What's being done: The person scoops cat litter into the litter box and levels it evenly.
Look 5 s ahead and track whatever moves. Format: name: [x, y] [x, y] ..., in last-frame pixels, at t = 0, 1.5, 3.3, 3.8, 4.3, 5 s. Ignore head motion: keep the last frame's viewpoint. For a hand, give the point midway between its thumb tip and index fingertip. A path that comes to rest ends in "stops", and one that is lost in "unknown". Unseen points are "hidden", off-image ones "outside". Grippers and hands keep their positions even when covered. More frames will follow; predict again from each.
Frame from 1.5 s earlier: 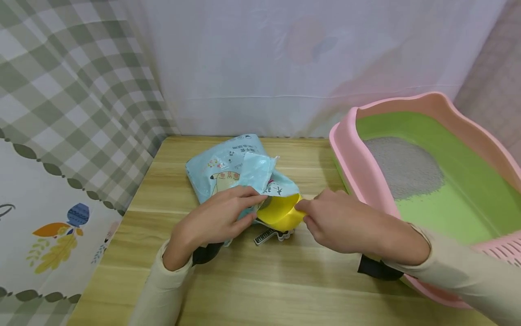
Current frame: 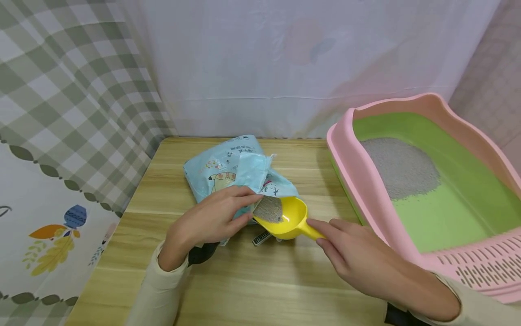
yellow plastic scoop: [287, 220] [302, 232] hidden hidden [442, 199] [422, 190]
right hand: [309, 235] [340, 268] unknown

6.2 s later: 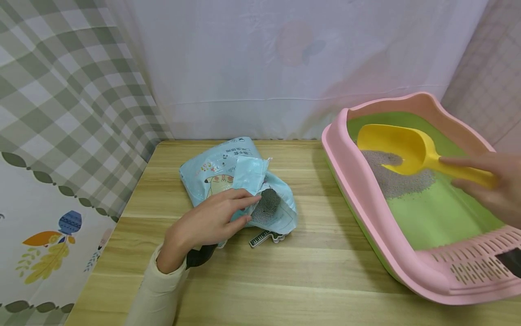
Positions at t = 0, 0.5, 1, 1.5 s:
yellow plastic scoop: [409, 151] [416, 139] [407, 160] [408, 195]
right hand: [446, 169] [459, 156] [451, 171] [446, 200]

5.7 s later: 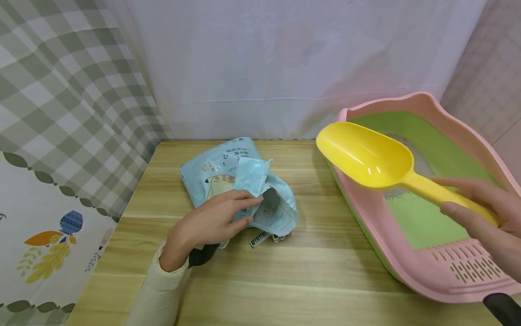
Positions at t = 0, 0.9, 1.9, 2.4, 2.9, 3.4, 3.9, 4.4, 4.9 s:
yellow plastic scoop: [381, 164] [315, 164] [304, 168] [303, 168] [307, 167] [305, 169] [307, 170] [304, 165] [304, 165]
left hand: [251, 210] [251, 210] [252, 209] [252, 209] [252, 209] [252, 210] [248, 209] [224, 226] [228, 218]
right hand: [437, 190] [336, 199] [316, 198] [313, 204] [315, 204] [314, 205] [314, 204] [305, 201] [279, 192]

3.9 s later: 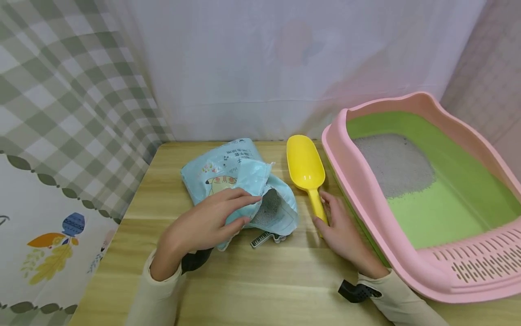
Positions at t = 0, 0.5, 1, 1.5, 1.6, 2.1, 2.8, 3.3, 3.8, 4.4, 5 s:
piano-key patterned bag clip: [270, 237] [270, 237] [270, 237] [270, 237] [270, 237] [270, 237] [270, 237] [270, 237] [270, 237] [266, 235] [260, 231]
left hand: [249, 210] [225, 227] [229, 219] [218, 219] [214, 220] [205, 218] [207, 207] [214, 225] stops
right hand: [314, 204] [305, 201] [279, 193] [287, 182] [285, 183] [284, 186] [278, 178] [277, 187] [279, 183] [274, 234] [266, 224]

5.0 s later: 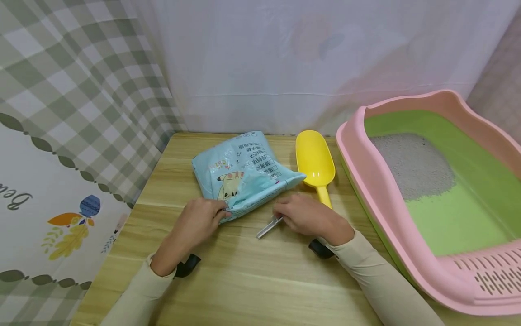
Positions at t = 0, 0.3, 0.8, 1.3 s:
piano-key patterned bag clip: [272, 225] [273, 224] [254, 200] hidden
right hand: [275, 219] [274, 219] [278, 191] unknown

